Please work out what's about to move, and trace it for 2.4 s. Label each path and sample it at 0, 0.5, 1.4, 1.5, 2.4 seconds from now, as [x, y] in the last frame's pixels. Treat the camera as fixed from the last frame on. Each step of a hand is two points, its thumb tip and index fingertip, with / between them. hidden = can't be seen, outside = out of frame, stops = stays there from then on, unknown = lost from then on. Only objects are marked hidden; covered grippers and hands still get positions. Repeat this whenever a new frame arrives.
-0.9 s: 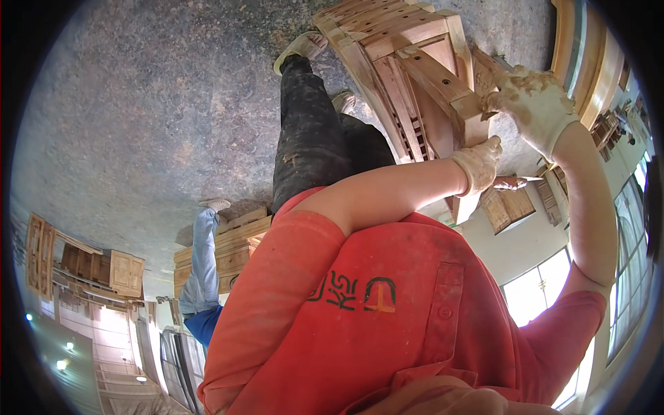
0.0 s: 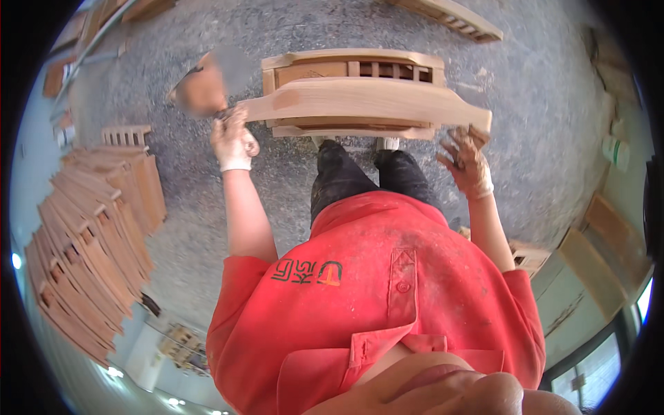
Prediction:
curved wooden furniture panel: [358, 101] [367, 104] [456, 28] [455, 29] [446, 30]
wide scraper loaded with brown putty: [202, 87] [211, 76] outside outside outside
small dark putty scraper: [455, 158] [445, 146] [509, 74] [504, 72] [489, 68]
left hand: [234, 110]/[236, 104] [227, 105]/[234, 94] outside outside outside
right hand: [445, 160]/[449, 138] [451, 135]/[451, 117] [523, 67]/[516, 65] [517, 64]/[510, 64] [496, 58]/[495, 59]

